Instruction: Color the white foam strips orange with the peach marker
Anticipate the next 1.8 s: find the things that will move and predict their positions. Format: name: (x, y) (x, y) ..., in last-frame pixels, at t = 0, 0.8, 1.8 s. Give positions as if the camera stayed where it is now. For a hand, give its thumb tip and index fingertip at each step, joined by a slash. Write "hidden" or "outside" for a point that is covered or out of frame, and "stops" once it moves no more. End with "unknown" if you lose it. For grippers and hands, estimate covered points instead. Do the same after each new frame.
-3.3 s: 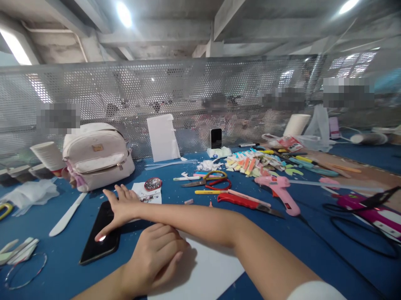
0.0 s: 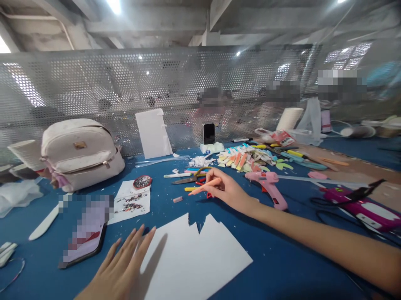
peach marker: (206, 186) (197, 192) (192, 197)
right hand: (204, 185)/(209, 184) (197, 193)/(192, 192) (197, 196)/(192, 208)

